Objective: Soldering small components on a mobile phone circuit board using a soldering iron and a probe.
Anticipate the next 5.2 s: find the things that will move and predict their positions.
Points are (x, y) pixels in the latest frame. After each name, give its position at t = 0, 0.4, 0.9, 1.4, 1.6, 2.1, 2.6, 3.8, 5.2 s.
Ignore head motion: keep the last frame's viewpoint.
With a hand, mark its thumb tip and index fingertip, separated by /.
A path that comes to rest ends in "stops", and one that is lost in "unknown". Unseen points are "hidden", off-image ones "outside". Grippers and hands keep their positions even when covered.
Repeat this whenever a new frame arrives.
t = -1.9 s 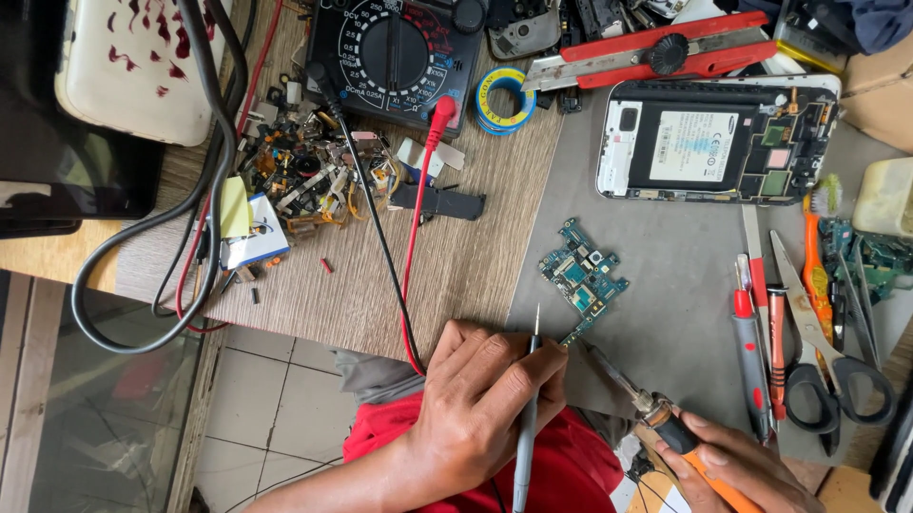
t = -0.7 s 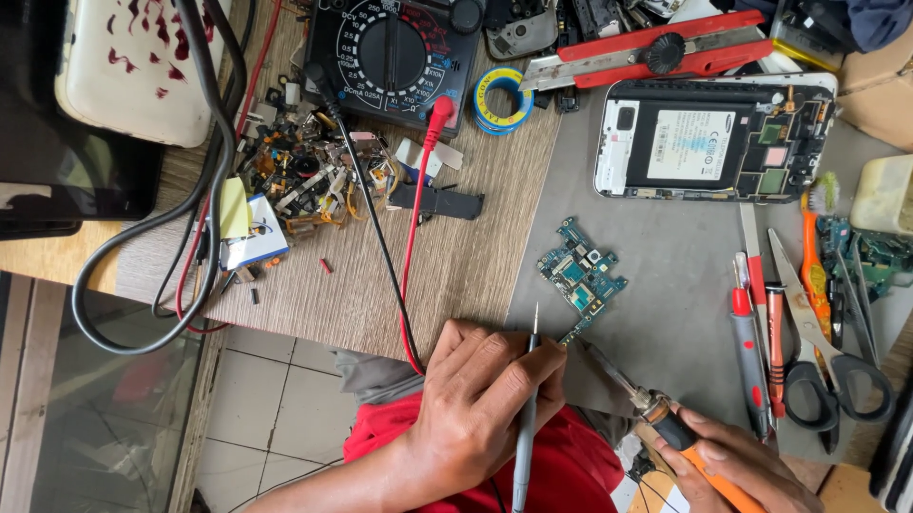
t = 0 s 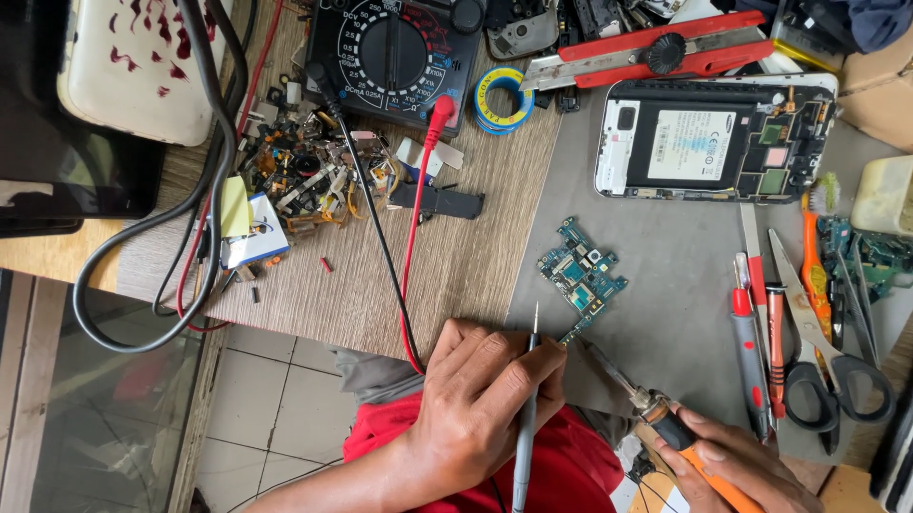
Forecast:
right hand: (676, 460)/(698, 430) (676, 457)/(700, 430) (676, 456)/(699, 431) (676, 457)/(699, 434) (672, 454)/(698, 432) (674, 456)/(699, 431) (674, 457)/(696, 435) (671, 454)/(699, 437) (656, 473)/(697, 431)

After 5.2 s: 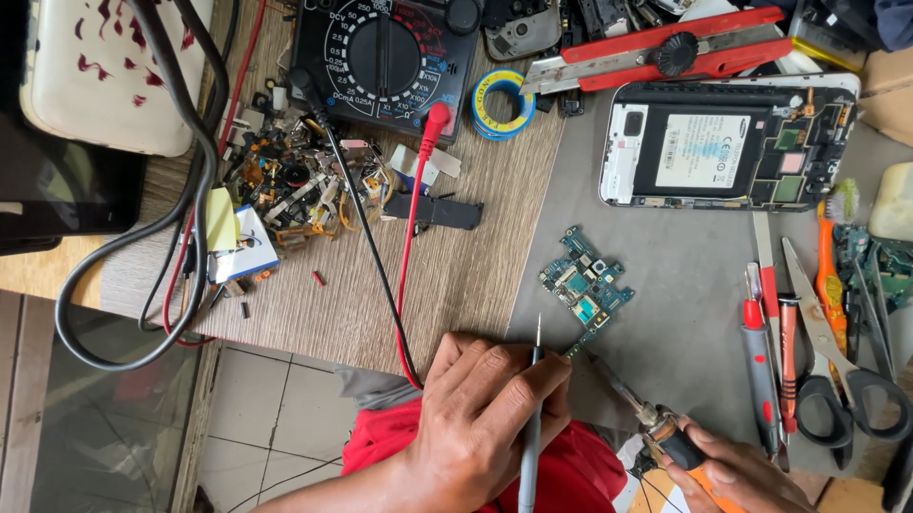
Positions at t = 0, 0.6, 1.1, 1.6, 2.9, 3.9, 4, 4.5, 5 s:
right hand: (661, 486)/(704, 446) (679, 497)/(701, 446) (678, 499)/(701, 448) (664, 477)/(702, 447) (703, 510)/(704, 454) (710, 511)/(705, 454) (679, 504)/(705, 450) outside/(712, 457) outside/(708, 452)

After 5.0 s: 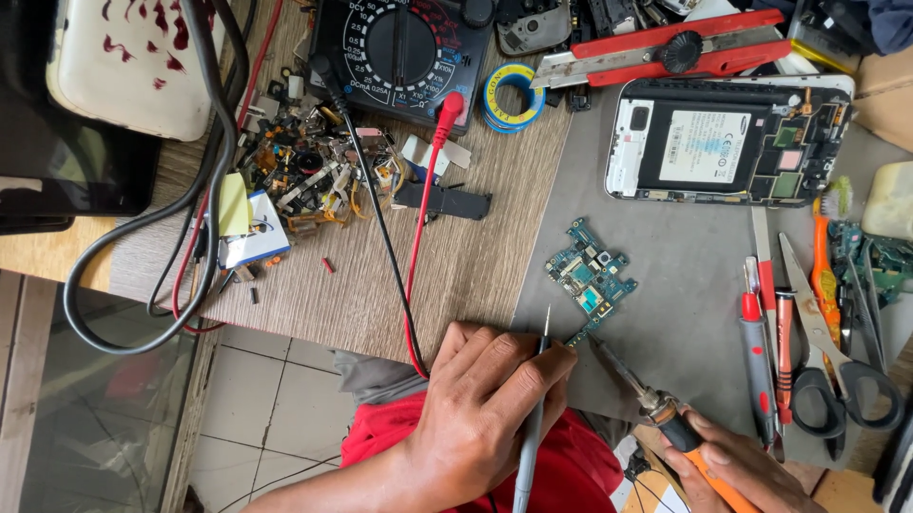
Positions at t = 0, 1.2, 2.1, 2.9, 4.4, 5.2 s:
right hand: outside/(704, 444) outside/(703, 443) (716, 506)/(714, 441) (686, 498)/(716, 439) (722, 511)/(713, 445) (728, 512)/(712, 445)

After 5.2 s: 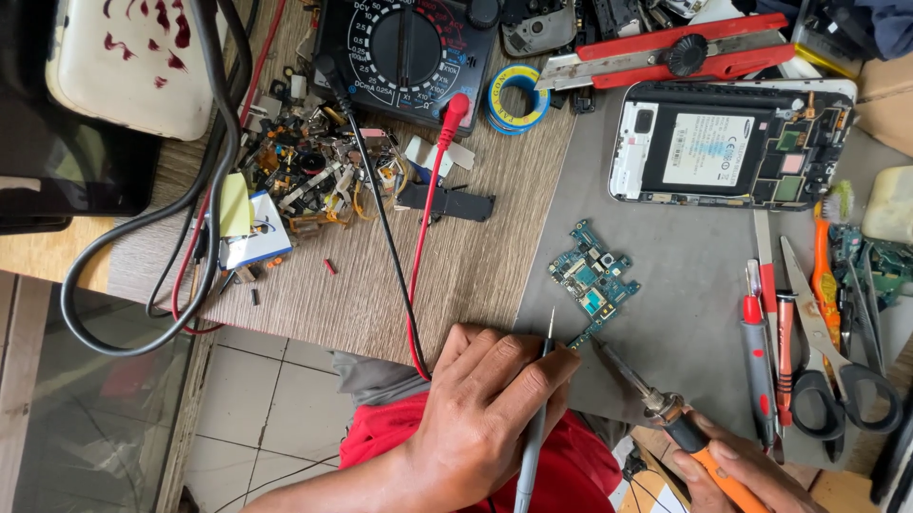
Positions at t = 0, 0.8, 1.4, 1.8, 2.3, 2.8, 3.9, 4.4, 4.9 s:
grey needle-tipped probe: (536, 425) (548, 426) stops
left hand: (566, 368)/(571, 357) (576, 357)/(585, 355) (582, 358)/(589, 360) (580, 358)/(589, 360) stops
right hand: outside/(713, 447) (679, 485)/(695, 445) (668, 470)/(700, 439) (665, 468)/(697, 436) (673, 461)/(703, 439) (667, 467)/(699, 440) (672, 475)/(700, 438) (677, 455)/(705, 438) (672, 477)/(697, 440)

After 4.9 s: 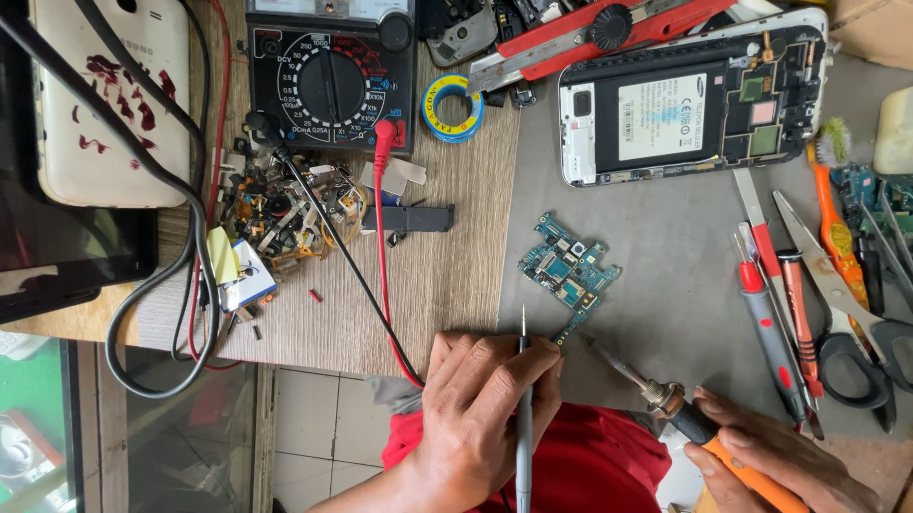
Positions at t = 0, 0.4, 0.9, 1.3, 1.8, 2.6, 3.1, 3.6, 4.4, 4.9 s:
orange-handled soldering iron: (693, 422) (690, 419) (694, 422) (691, 419) (702, 423) (710, 419) (711, 417) (712, 421) stops
right hand: (693, 462)/(712, 422) (692, 443)/(714, 419) (694, 463)/(713, 421) (693, 457)/(711, 421) (748, 498)/(725, 433) (742, 481)/(730, 422) (781, 497)/(736, 433) (763, 492)/(733, 428) (783, 503)/(737, 431) (756, 497)/(730, 429)

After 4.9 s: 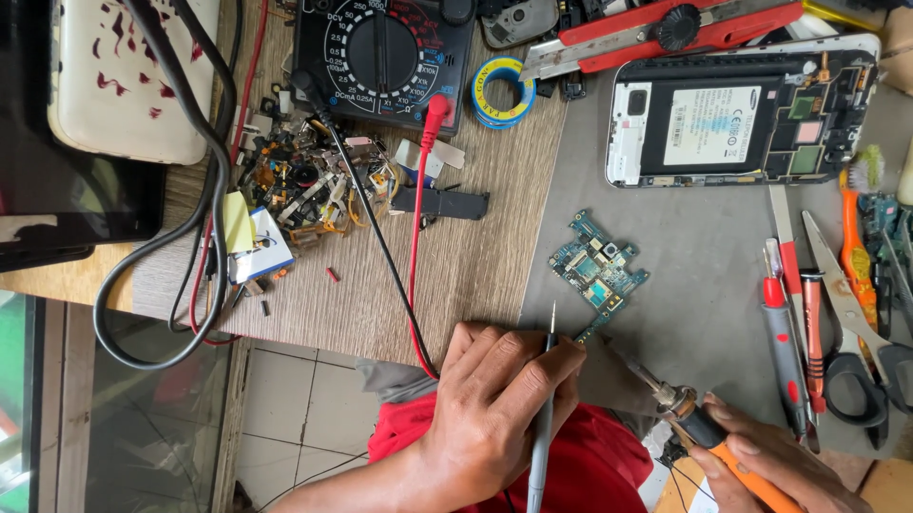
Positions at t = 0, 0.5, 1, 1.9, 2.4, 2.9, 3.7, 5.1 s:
right hand: (745, 503)/(725, 436) (756, 508)/(727, 439) (759, 503)/(726, 437) (750, 495)/(722, 436) (730, 486)/(721, 431) (761, 512)/(727, 441) outside/(728, 442) (757, 512)/(726, 442)

